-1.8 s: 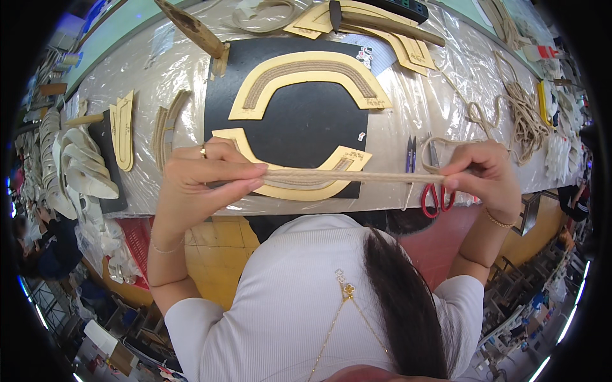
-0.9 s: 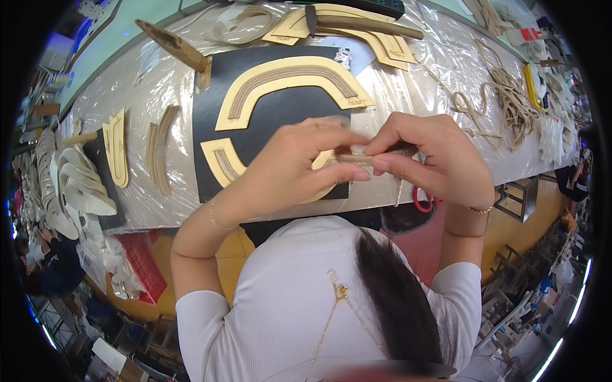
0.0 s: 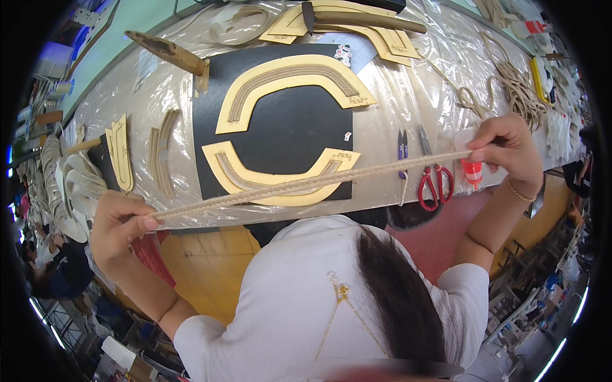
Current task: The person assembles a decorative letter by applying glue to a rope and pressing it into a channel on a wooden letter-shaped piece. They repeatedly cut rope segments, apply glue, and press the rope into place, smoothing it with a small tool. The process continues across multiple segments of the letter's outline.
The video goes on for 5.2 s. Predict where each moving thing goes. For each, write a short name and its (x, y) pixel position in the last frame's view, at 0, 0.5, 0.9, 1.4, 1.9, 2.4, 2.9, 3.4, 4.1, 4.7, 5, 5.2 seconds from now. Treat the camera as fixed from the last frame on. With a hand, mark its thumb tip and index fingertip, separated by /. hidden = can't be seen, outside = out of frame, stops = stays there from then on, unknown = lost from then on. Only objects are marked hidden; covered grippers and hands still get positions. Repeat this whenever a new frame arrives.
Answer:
beige braided rope: (320, 180) (334, 156) (288, 189) (310, 173) (296, 179) (276, 169) (277, 169) (290, 173) (296, 172) (321, 171) stops
yellow C-shaped channel template: (282, 193) (282, 193) (282, 193) (279, 190) (320, 155) (317, 156) (310, 158) (310, 158) (311, 155) (307, 161) stops
left hand: (154, 224)/(157, 223) (277, 176)/(281, 166) (253, 198)/(253, 186) (241, 199)/(236, 177) (276, 194)/(264, 179) (280, 196)/(260, 170) (277, 197)/(266, 167) (279, 199)/(276, 171) (293, 198)/(286, 173) (300, 201)/(297, 177) unknown
right hand: (476, 156)/(476, 151) (475, 121)/(477, 93) (307, 195)/(296, 171) (311, 184)/(309, 166) (292, 183)/(290, 171) (275, 180)/(275, 172) (282, 188)/(275, 175) (305, 191)/(294, 179) (315, 189)/(295, 175) (322, 185)/(305, 171) stops

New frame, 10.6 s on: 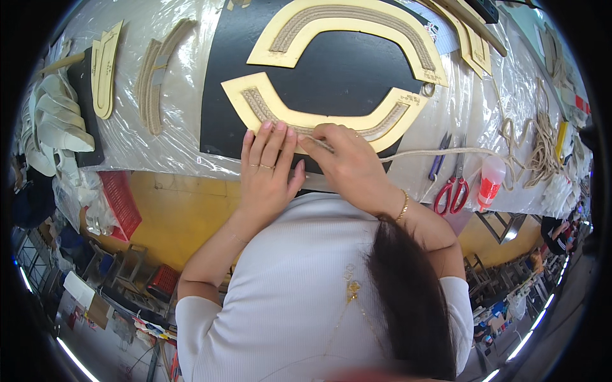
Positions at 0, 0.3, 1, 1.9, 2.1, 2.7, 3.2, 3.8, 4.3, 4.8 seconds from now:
beige braided rope: (323, 145) (334, 144) (350, 143) (365, 147) (365, 145) (358, 137) (377, 123) (382, 117) (391, 106) (431, 108)
left hand: (298, 165)/(295, 131) (298, 164)/(302, 137) (322, 168)/(325, 136) (328, 169)/(340, 142) (319, 173)/(331, 147) (339, 171)/(353, 146) (348, 172)/(360, 143) (359, 163)/(372, 133) (352, 163)/(367, 128) (357, 143)/(343, 103)
right hand: (321, 161)/(305, 139) (347, 163)/(330, 143) (355, 157)/(333, 140) (373, 157)/(370, 139) (365, 154)/(372, 143) (362, 140)/(371, 132) (383, 125)/(389, 120) (384, 120)/(392, 113) (383, 116)/(401, 91) (442, 198)/(459, 185)

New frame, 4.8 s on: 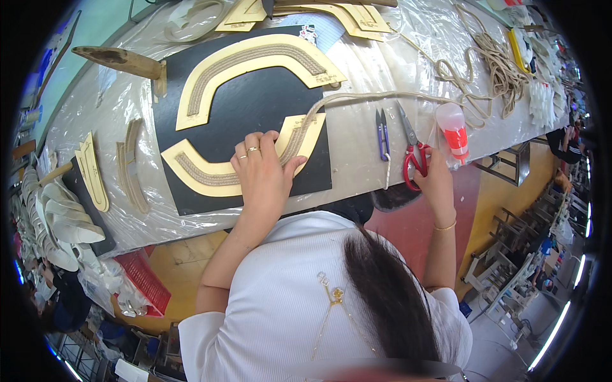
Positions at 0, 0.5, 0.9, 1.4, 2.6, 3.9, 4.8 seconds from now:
beige braided rope: (349, 96) (357, 100) (365, 115) (370, 109) (389, 108) stops
yellow C-shaped channel template: (234, 179) (233, 179) (226, 182) (227, 173) (248, 171) stops
red-handled scissors: (413, 146) (417, 172) (389, 152) (358, 142) (417, 133) hidden (404, 140)
wooden-handled hammer: (325, 2) (325, 2) (325, 2) (325, 2) (325, 2) (215, 124) (208, 173)
left hand: (300, 160)/(271, 134) (302, 162)/(280, 126) (308, 171)/(291, 130) (312, 168)/(286, 112) (315, 159)/(299, 133) (234, 187)/(219, 174) (234, 185)/(219, 176)
right hand: (418, 172)/(427, 151) (403, 197)/(422, 161) (385, 191)/(394, 143) (361, 175)/(384, 124) (410, 152)/(426, 136) (232, 123)/(201, 105) (220, 169)/(193, 153)

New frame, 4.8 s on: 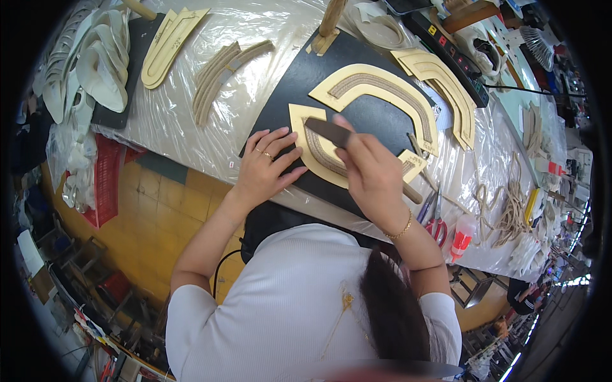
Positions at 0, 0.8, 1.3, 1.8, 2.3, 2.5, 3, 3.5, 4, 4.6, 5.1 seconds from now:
wooden-handled hammer: (359, 153) (369, 181) (376, 188) (386, 193) (389, 201) (396, 200) (406, 207) (414, 211) (420, 209) (435, 200) (394, 114)
left hand: (300, 168)/(298, 152) (298, 127)/(290, 100) (307, 135)/(294, 101) (309, 146)/(307, 117) (306, 186)/(316, 165) (309, 188)/(322, 167) (329, 201)/(340, 182) (329, 204)/(348, 186) (328, 203)/(347, 186) (333, 196)/(349, 172) (334, 135)/(327, 106)
right hand: (334, 152)/(332, 122) (339, 173)/(332, 147) (348, 182)/(339, 155) (355, 189)/(349, 163) (358, 196)/(354, 170) (361, 200)/(359, 176) (376, 208)/(376, 184) (388, 211)/(390, 187) (396, 208)/(403, 183) (409, 192)/(420, 165) (356, 102)/(354, 71)

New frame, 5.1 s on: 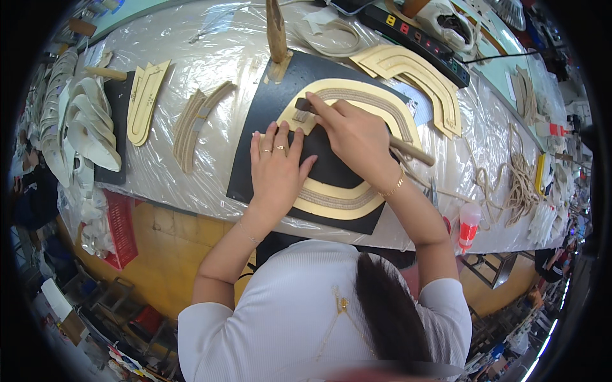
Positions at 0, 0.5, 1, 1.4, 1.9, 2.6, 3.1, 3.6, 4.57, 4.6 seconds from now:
wooden-handled hammer: (356, 129) (365, 123) (375, 119) (372, 114) (393, 119) (421, 142) (430, 164) (427, 173) (413, 138) (411, 136)
left hand: (311, 156)/(298, 130) (328, 156)/(308, 119) (332, 148)/(311, 112) (329, 140)/(307, 103) (344, 141)/(336, 104) (361, 148)/(368, 112) (364, 156)/(371, 116) (357, 151)/(360, 111) stops
right hand: (321, 122)/(310, 93) (328, 113)/(321, 86) (338, 104)/(334, 79) (343, 106)/(338, 79) (363, 104)/(363, 79) (391, 117)/(397, 95) (407, 138)/(413, 116) (404, 151)/(412, 129) (385, 118)/(389, 95) (382, 116)/(386, 93)

